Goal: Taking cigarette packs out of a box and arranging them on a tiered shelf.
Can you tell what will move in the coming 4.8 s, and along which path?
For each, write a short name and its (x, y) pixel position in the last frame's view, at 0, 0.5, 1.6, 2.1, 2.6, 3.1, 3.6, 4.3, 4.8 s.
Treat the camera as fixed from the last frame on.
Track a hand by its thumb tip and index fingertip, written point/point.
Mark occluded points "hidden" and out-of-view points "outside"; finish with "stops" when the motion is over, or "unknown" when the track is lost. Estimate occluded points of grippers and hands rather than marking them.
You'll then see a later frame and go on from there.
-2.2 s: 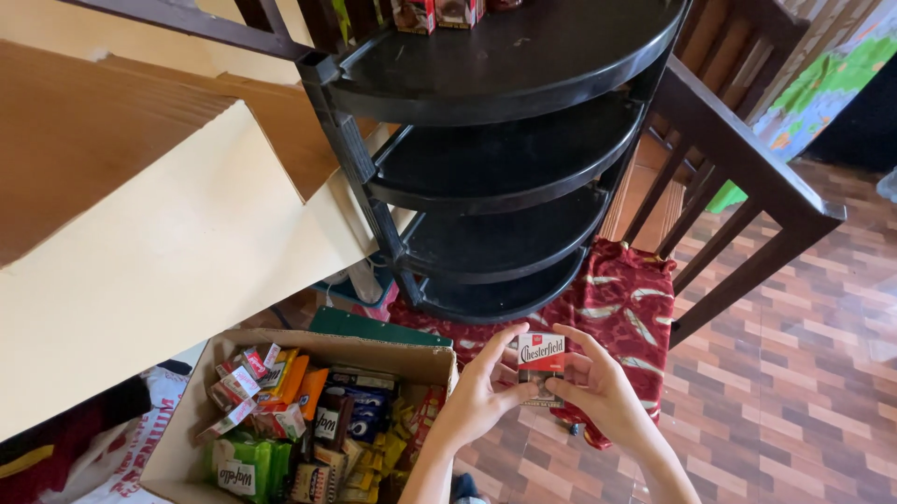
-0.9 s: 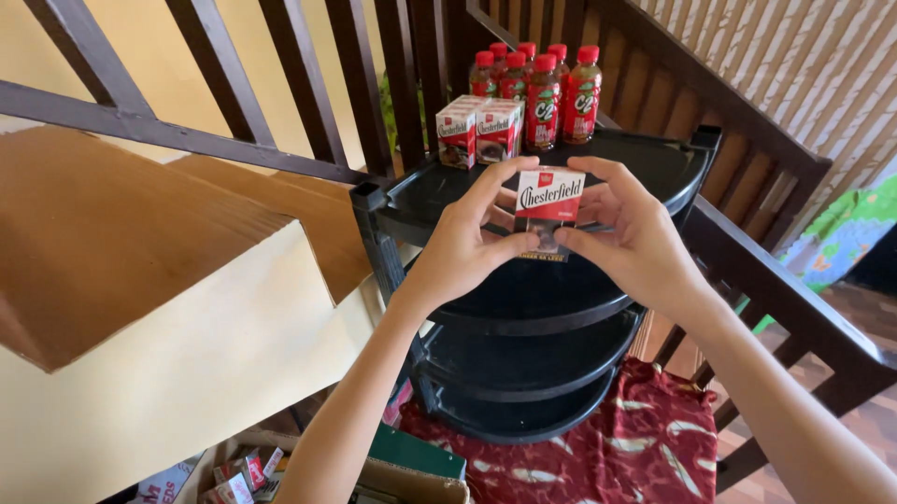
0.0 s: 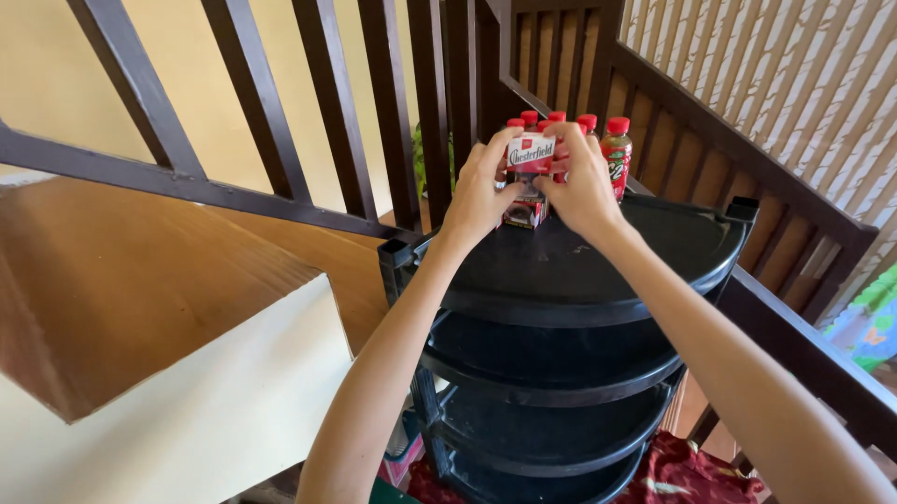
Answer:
red and white Chesterfield cigarette pack: (530, 165) (520, 192) (517, 204) (518, 205) (518, 203) (517, 202) (518, 202) (519, 206) (501, 201)
left hand: (524, 189)/(520, 127) (511, 209)/(507, 158) (490, 215)/(494, 162) (493, 221)/(493, 170) (495, 221)/(493, 167) (492, 218)/(480, 200) (499, 222)/(492, 207) (508, 221)/(501, 216) (475, 305)/(471, 300)
right hand: (539, 185)/(548, 136) (526, 208)/(533, 163) (528, 211)/(533, 178) (528, 211)/(534, 178) (528, 215)/(534, 177) (529, 215)/(541, 168) (527, 216)/(539, 174) (529, 222)/(545, 177) (482, 312)/(474, 298)

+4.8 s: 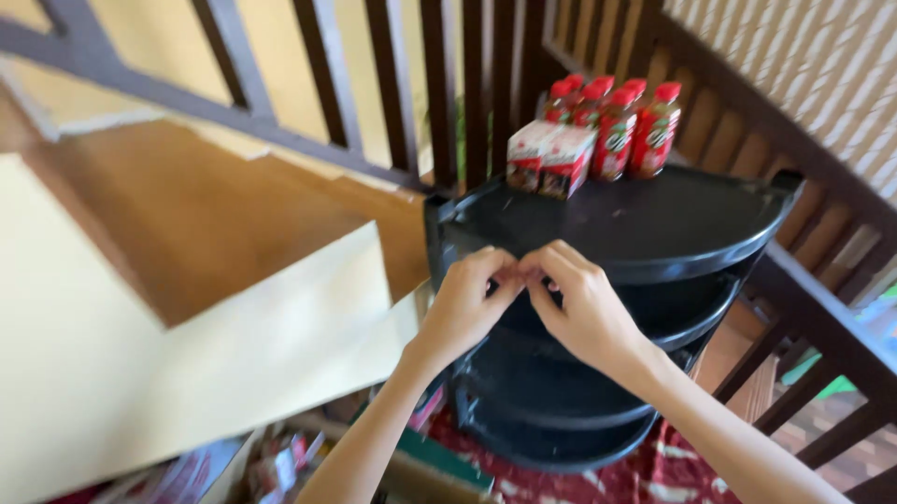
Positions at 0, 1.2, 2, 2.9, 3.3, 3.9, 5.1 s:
Chesterfield cigarette pack with green stamp: hidden hidden (297, 478) (358, 473) (432, 490) (543, 475) (685, 241)
left hand: (520, 275)/(516, 270) outside (283, 501)/(284, 468) (348, 496)/(332, 443) outside/(416, 442) (536, 499)/(536, 427) (667, 266)/(694, 183)
right hand: (529, 280)/(523, 266) outside/(307, 503) outside/(305, 491) (365, 502)/(371, 432) outside/(443, 447) (556, 495)/(563, 429) (699, 264)/(723, 191)

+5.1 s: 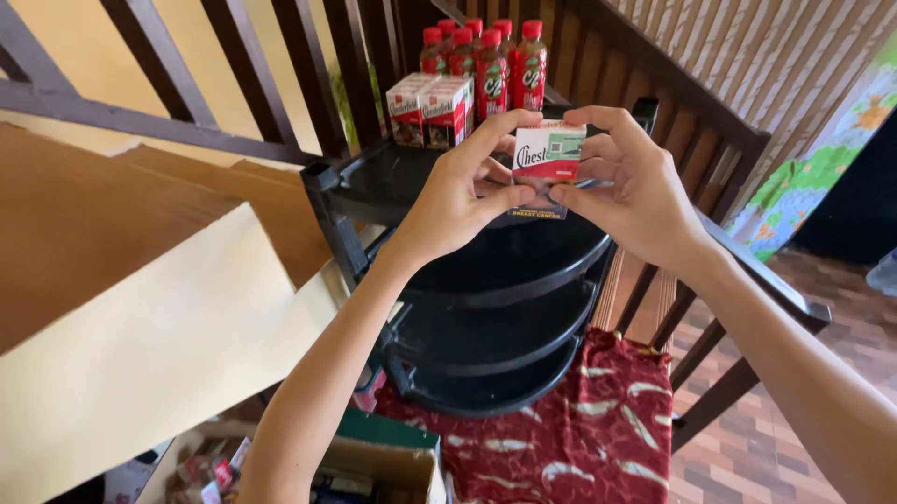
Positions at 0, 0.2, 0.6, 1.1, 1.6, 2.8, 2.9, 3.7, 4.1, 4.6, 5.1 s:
Chesterfield cigarette pack with green stamp: (544, 172) (543, 133) (534, 96) (528, 78) (516, 103) (511, 115) stops
left hand: (534, 199)/(539, 115) (531, 160)/(539, 86) (526, 119)/(530, 54) (518, 98)/(522, 39) (501, 111)/(508, 70) (483, 99)/(496, 84) (484, 99)/(495, 86) (487, 104)/(493, 90) stops
right hand: (558, 192)/(567, 119) (553, 156)/(562, 87) (542, 117)/(550, 57) (533, 96)/(543, 44) (516, 118)/(529, 68) (518, 132)/(520, 81) stops

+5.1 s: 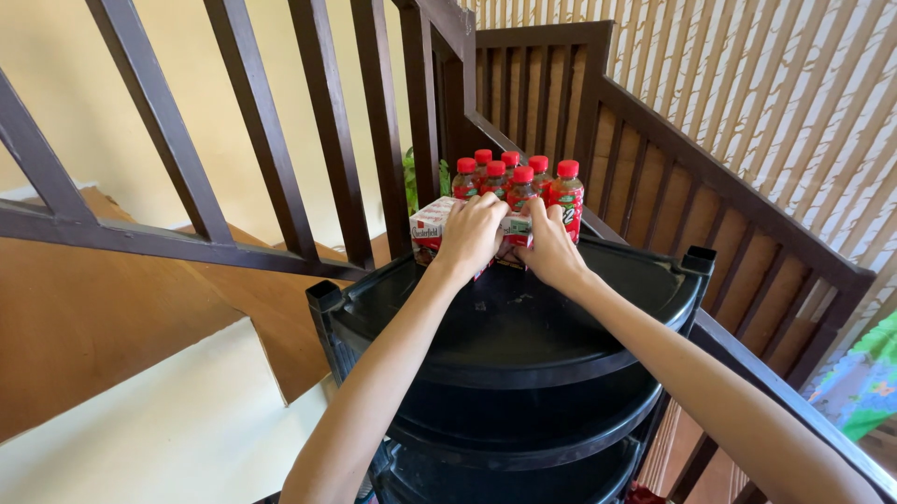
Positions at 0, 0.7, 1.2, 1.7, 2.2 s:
Chesterfield cigarette pack with green stamp: (514, 239) (511, 243) (485, 230) hidden hidden
left hand: (494, 230)/(502, 215) (518, 239)/(517, 220) (476, 380)/(467, 373) outside outside
right hand: (521, 253)/(527, 206) (520, 257)/(528, 222) (483, 391)/(486, 365) outside outside

